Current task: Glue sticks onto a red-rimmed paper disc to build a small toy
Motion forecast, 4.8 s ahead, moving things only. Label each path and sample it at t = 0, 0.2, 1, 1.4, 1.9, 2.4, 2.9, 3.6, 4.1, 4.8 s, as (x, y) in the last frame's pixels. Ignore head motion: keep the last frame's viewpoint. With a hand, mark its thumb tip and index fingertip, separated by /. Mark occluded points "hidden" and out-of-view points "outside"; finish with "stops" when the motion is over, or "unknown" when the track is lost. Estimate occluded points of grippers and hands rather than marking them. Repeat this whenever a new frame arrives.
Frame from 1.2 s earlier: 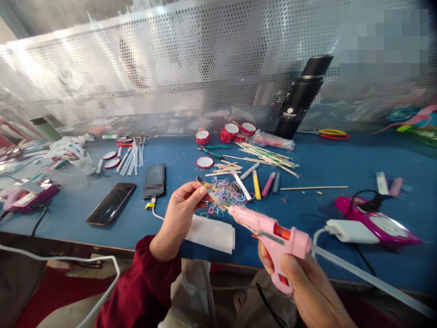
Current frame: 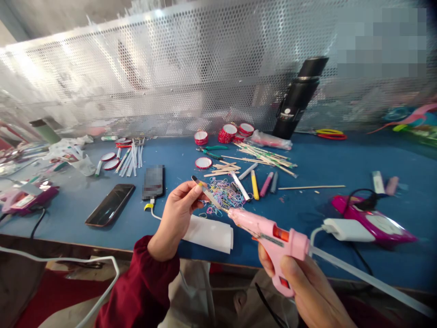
pink hot glue gun: (273, 239) (273, 240) (299, 233) (297, 219) (282, 217) (267, 209) stops
flat wooden stick with dark tip and yellow band: (208, 193) (207, 193) (206, 193) (206, 193) (207, 193) (211, 201) (218, 223) (245, 209) (253, 184) (249, 187)
left hand: (203, 185)/(200, 190) (203, 184)/(200, 191) (203, 185)/(200, 190) (202, 185)/(198, 191) (202, 185)/(199, 192) (205, 191)/(208, 193) (218, 208)/(216, 204) (235, 209)/(233, 200) (205, 161)/(195, 150) unknown
right hand: (276, 253)/(259, 251) (277, 255)/(258, 251) (294, 245)/(284, 234) (299, 230)/(305, 219) (287, 222)/(297, 217) (268, 212)/(269, 203) (226, 196)/(225, 206) (247, 186)/(250, 196) (259, 166)/(259, 171) (254, 170)/(254, 177)

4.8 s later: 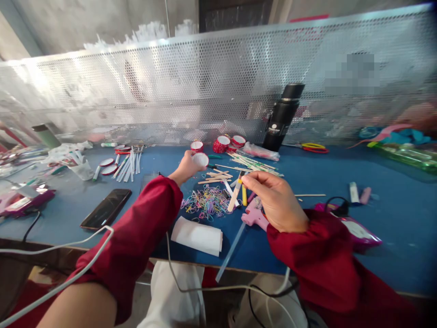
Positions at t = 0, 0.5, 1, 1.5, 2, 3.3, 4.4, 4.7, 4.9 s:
flat wooden stick with dark tip and yellow band: (236, 191) (238, 183) (228, 175) (224, 178) (223, 179) (223, 180) (220, 177) stops
red-rimmed white paper disc: (201, 172) (206, 174) (217, 191) (220, 192) (221, 192) (221, 192) (216, 189) stops
right hand: (240, 177)/(241, 183) (243, 167)/(243, 174) (235, 164)/(235, 171) (229, 170)/(230, 178) (228, 172)/(230, 180) (227, 173)/(229, 181) (218, 186)/(219, 189) stops

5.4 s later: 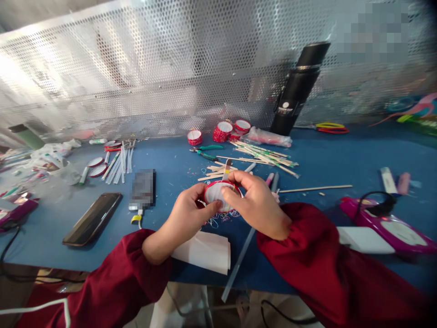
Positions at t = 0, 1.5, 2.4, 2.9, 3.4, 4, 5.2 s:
flat wooden stick with dark tip and yellow band: (226, 174) (213, 172) (217, 174) stops
left hand: (222, 201)/(215, 201) (219, 196)/(205, 188) (221, 200)/(206, 189) (227, 202)/(212, 190) (215, 199)/(212, 191) (224, 202)/(214, 192) (220, 203)/(208, 190)
right hand: (225, 187)/(222, 189) (220, 188)/(217, 191) (217, 193)/(214, 190) stops

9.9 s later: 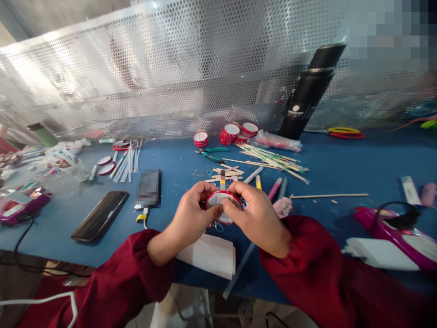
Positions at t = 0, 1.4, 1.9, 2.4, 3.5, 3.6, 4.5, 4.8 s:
left hand: (236, 208)/(218, 196) (228, 197)/(220, 193) (229, 201)/(218, 194) (230, 204)/(221, 193) (223, 209)/(218, 198) (223, 209)/(219, 199) (225, 205)/(220, 198) (221, 207)/(219, 199)

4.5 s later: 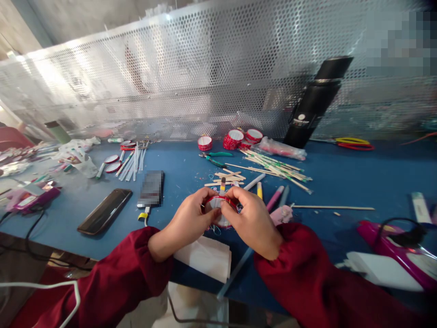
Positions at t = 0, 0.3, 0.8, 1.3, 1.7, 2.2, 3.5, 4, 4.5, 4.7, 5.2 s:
flat wooden stick with dark tip and yellow band: (223, 190) (223, 189) (223, 189) (223, 190) (222, 190) (222, 190) (222, 193) (221, 193) (229, 186) (238, 178) (227, 173)
red-rimmed white paper disc: (220, 211) (220, 211) (220, 211) (220, 211) (220, 210) (220, 211) (222, 215) (221, 215) (225, 207) (230, 199) (225, 196)
left hand: (223, 209)/(219, 202) (220, 210)/(218, 203) (222, 210)/(221, 201) (218, 215)/(220, 204) (220, 214)/(220, 205) (220, 214)/(221, 200) (222, 217)/(217, 202) (223, 217)/(216, 202) (225, 206)/(218, 191) (216, 194)/(215, 196) (216, 190)/(212, 193)
right hand: (224, 200)/(226, 205) (223, 200)/(226, 206) (224, 201)/(226, 205) (224, 200)/(225, 204) (224, 201)/(225, 205) (224, 201)/(226, 205) (224, 202)/(225, 206) (224, 203)/(226, 209) (230, 195)/(232, 200) (236, 187)/(237, 194) (229, 187)/(224, 185)

